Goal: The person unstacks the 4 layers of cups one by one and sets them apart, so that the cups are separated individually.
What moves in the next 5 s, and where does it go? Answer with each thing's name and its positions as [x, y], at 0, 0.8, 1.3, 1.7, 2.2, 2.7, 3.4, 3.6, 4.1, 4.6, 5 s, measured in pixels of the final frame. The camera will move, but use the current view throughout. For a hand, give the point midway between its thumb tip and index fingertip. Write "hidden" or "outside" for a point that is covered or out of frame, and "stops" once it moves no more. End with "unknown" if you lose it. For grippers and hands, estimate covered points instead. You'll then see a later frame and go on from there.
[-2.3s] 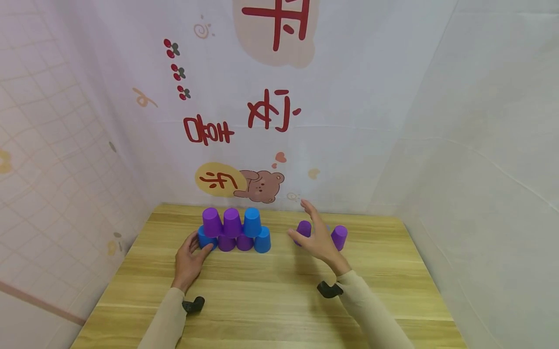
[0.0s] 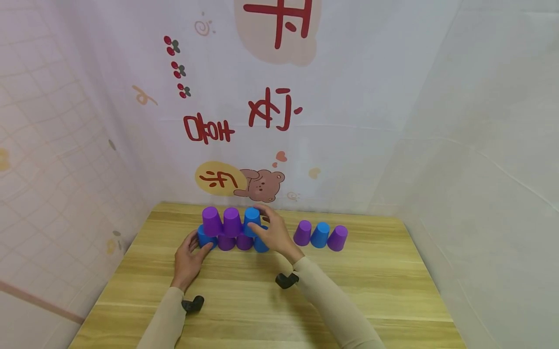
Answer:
blue plastic cup: [252, 221] [252, 221] [254, 220] [259, 219] [272, 219] [290, 218] [316, 217] [324, 217] [344, 218] [359, 220] [363, 224]
right hand: [250, 216] [249, 216] [252, 214] [258, 214] [270, 213] [290, 213] [319, 213] [327, 213] [349, 214] [365, 215] [369, 219]

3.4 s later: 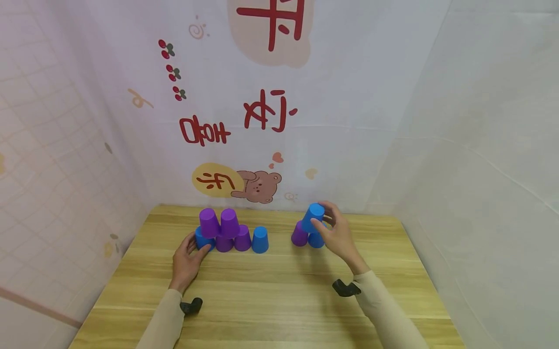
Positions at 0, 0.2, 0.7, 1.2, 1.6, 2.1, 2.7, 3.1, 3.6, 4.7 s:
blue plastic cup: [313, 217] [320, 217] [340, 218] [355, 220] [359, 224] [358, 232] [355, 238] stops
right hand: [315, 213] [323, 212] [345, 214] [361, 215] [366, 218] [365, 227] [360, 234] stops

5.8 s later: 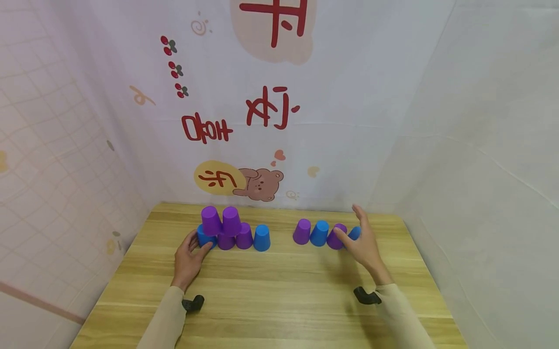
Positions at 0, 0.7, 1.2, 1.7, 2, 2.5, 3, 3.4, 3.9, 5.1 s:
right hand: [346, 219] [315, 216] [290, 216] [267, 216] [257, 216] [243, 215] [232, 214] [228, 215] [226, 215] [233, 216]

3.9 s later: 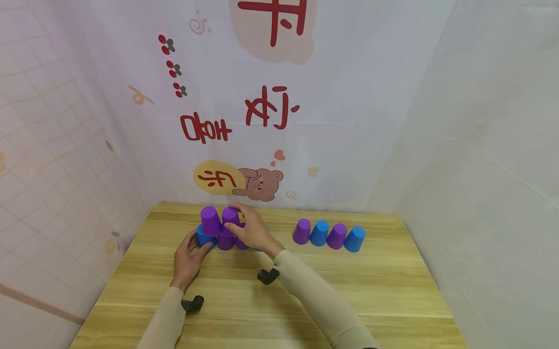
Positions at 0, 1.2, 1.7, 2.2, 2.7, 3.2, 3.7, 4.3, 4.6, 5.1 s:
purple plastic cup: [231, 220] [234, 221] [252, 227] [274, 232] [299, 238] [304, 244] stops
right hand: [225, 215] [232, 216] [250, 222] [275, 226] [301, 234] [306, 240] [306, 242] stops

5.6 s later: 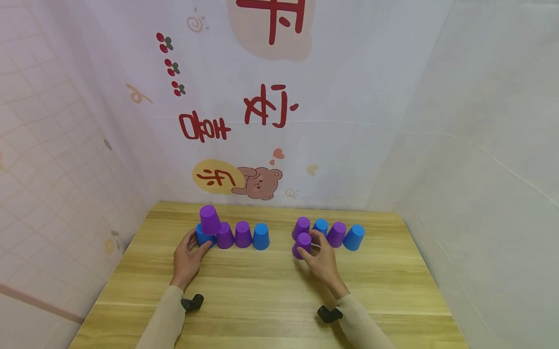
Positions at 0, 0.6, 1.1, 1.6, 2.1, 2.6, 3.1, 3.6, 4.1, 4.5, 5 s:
right hand: [303, 242] [307, 241] [307, 235] [295, 225] [275, 218] [250, 213] [231, 211] [217, 211] [207, 212] stops

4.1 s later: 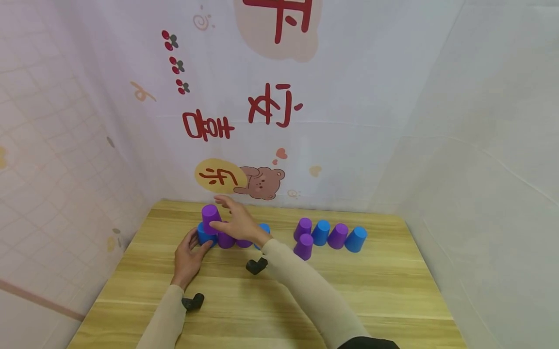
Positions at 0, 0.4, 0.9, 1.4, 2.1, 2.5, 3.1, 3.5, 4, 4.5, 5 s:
purple plastic cup: [211, 218] [211, 218] [211, 218] [212, 217] [225, 216] [239, 215] [265, 217] [286, 221] [311, 224] [326, 229] [326, 237]
right hand: [209, 211] [207, 211] [206, 212] [206, 212] [221, 210] [235, 210] [263, 214] [286, 217] [313, 221] [329, 226] [329, 234]

